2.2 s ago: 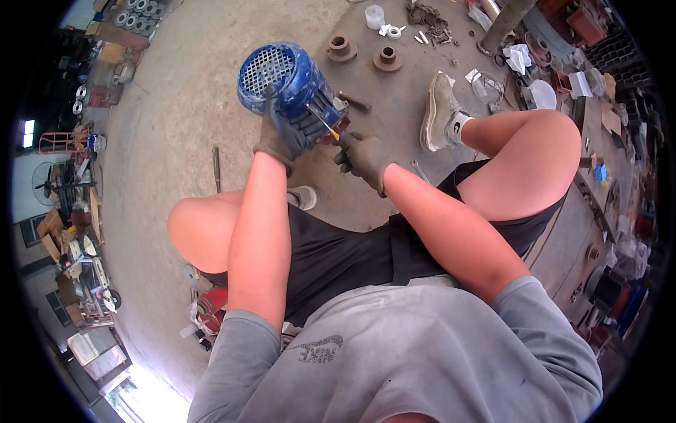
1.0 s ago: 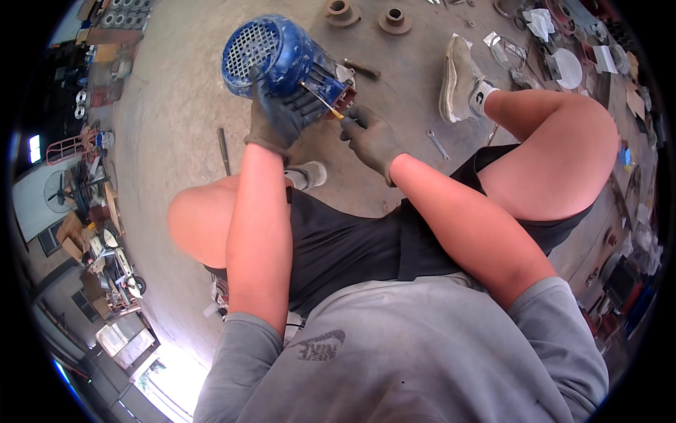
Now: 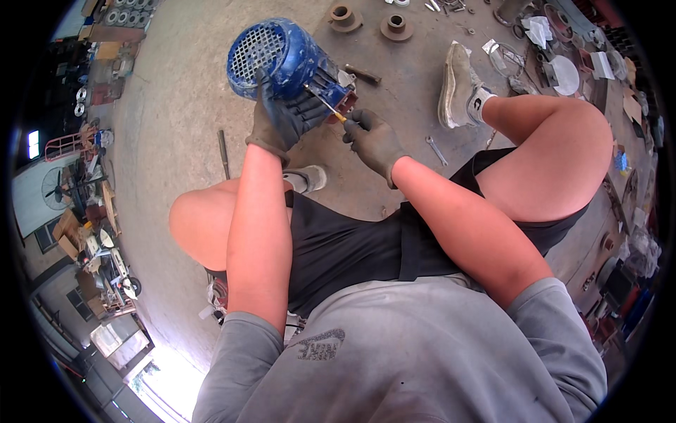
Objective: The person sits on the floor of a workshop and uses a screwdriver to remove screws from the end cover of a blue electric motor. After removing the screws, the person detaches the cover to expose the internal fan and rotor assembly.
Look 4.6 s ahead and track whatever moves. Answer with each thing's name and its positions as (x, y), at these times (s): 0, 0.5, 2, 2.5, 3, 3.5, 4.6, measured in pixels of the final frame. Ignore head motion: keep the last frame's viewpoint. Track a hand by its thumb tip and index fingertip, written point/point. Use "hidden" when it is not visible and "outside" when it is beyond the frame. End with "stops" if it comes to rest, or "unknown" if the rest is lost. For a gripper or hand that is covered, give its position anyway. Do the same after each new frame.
yellow and black screwdriver: (340, 116) (342, 115) (338, 115) (342, 119) (352, 116) stops
left hand: (259, 69)/(309, 84) (259, 69)/(309, 85) (257, 69)/(310, 84) (280, 77)/(320, 100) (333, 89)/(336, 92) (340, 90)/(343, 91) (337, 92)/(347, 97)
right hand: (348, 122)/(348, 120) (348, 124)/(349, 117) (340, 116)/(343, 125) (351, 110)/(340, 121) (370, 135)/(376, 127) (380, 127)/(367, 142) (368, 118)/(360, 129)

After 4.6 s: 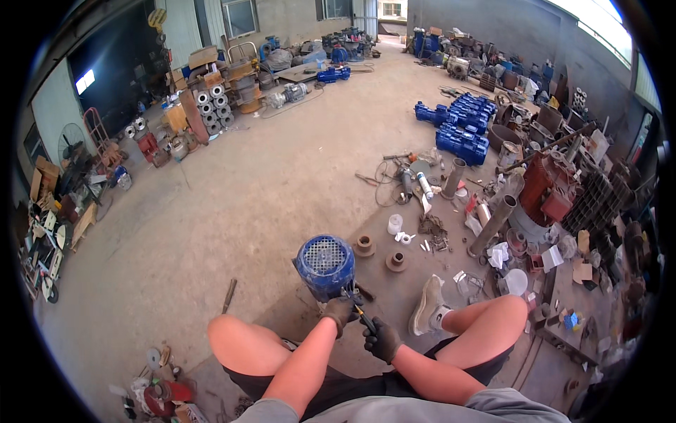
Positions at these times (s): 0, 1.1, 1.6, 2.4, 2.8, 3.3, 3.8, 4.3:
yellow and black screwdriver: (361, 315) (358, 313) (360, 312) (357, 312) (356, 315) (355, 312) (373, 310) (344, 233)
left hand: (353, 298)/(357, 303) (349, 290)/(354, 294) (348, 290)/(351, 292) (308, 254)/(286, 249) (315, 252)/(294, 254) (313, 252)/(294, 253) (313, 249)/(300, 253) (321, 232)/(316, 240)
right hand: (368, 318)/(359, 325) (367, 321)/(363, 322) (371, 317)/(363, 322) (360, 318)/(363, 312) (360, 320)/(354, 322) (358, 317)/(357, 317) (367, 313)/(371, 313) (338, 236)/(344, 231)

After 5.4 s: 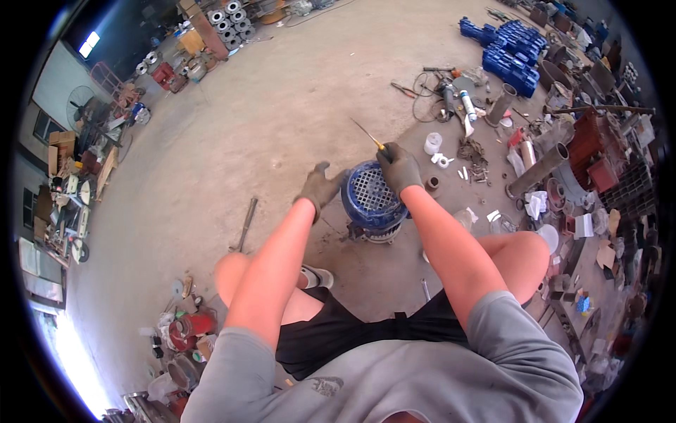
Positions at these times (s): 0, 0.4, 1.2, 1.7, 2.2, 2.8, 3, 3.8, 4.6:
blue electric motor: (374, 199) (375, 201) (351, 197) stops
yellow and black screwdriver: (380, 146) (405, 184) (413, 239) (398, 254) (398, 248) (404, 240) stops
left hand: (350, 172)/(328, 165) (370, 171)/(370, 170) (355, 220)/(333, 205) (393, 225)/(399, 230) (391, 221)/(396, 224) (391, 218)/(398, 225) (393, 219)/(397, 229) (390, 218)/(399, 231) (372, 228)/(365, 227)
right hand: (383, 154)/(386, 148) (399, 190)/(404, 182) (407, 247)/(409, 246) (401, 261)/(401, 261) (401, 257)/(401, 255) (409, 250)/(412, 238) (411, 246)/(408, 247) (421, 245)/(415, 248) (409, 245)/(402, 253)

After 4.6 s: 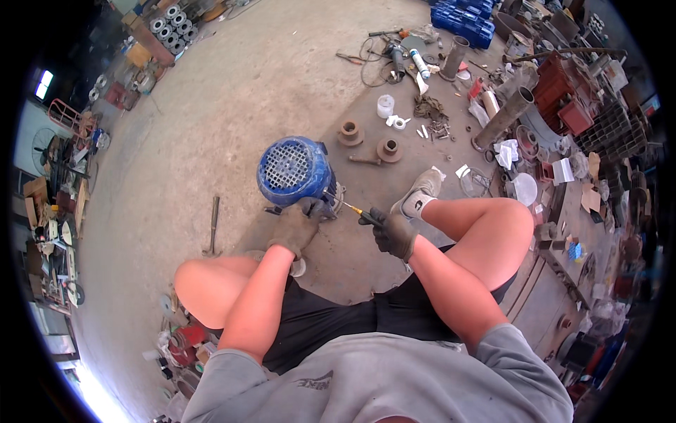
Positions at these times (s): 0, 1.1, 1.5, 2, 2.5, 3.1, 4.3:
blue electric motor: (296, 176) (294, 179) (297, 178) (297, 179) (302, 175) (300, 206) (301, 183)
yellow and black screwdriver: (360, 213) (355, 212) (356, 210) (315, 128) (300, 122) (278, 162) (329, 257)
left hand: (321, 204)/(317, 205) (262, 158)/(264, 164) (270, 158)/(266, 161) (277, 153)/(280, 148) (268, 153)/(274, 148) (275, 202)/(266, 196) (287, 220)/(284, 218)
right hand: (368, 215)/(363, 225) (360, 214)/(364, 214) (366, 211)/(364, 227) (317, 142)/(324, 133) (292, 131)/(297, 124) (285, 169)/(286, 158) (334, 268)/(333, 263)

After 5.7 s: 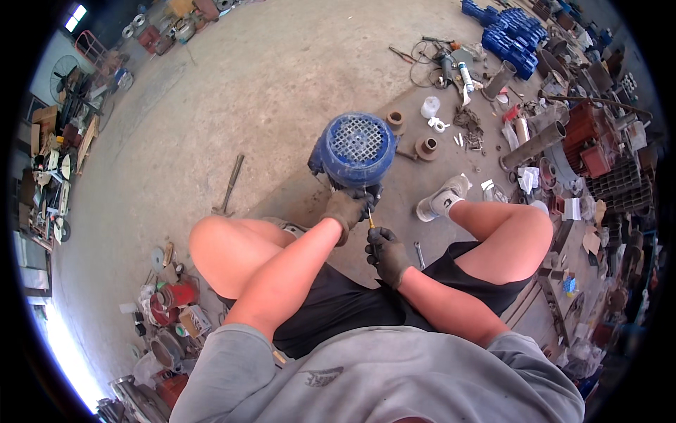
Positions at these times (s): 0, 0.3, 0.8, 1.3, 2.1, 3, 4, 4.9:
blue electric motor: (356, 153) (356, 154) (354, 152) (353, 151) (358, 153) (352, 163) (408, 224) (409, 221)
left hand: (370, 198)/(372, 200) (372, 193)/(375, 198) (370, 196)/(372, 200) (370, 196)/(370, 201) (341, 124)/(329, 118) (328, 124)/(334, 125) (467, 254)/(464, 231) (359, 158)/(356, 169)
right hand: (371, 230)/(371, 231) (373, 227)/(365, 231) (370, 222)/(358, 232) (365, 221)/(361, 232) (549, 246)/(544, 246) (481, 250)/(483, 256) (464, 238)/(452, 237) (451, 234)/(455, 249)

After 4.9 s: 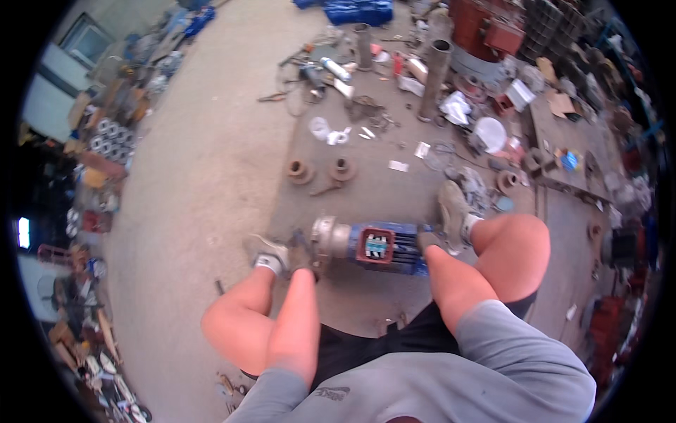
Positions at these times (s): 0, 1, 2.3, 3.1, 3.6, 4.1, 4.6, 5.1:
blue electric motor: (372, 245) (381, 247) (391, 224) (436, 185) (416, 195) (417, 197) (432, 199) (432, 197)
left hand: (289, 233)/(297, 239) (327, 224)/(315, 234) (379, 194)/(361, 213) (405, 171)/(403, 170) (380, 170)/(387, 168) (381, 173)/(368, 157) (426, 216)/(438, 178) (411, 206)/(434, 178)
right hand: (419, 224)/(435, 229) (437, 235)/(443, 244) (408, 214)/(415, 192) (471, 156)/(469, 159) (421, 218)/(454, 167) (430, 220)/(451, 169) (504, 156)/(506, 149) (490, 195)/(492, 177)

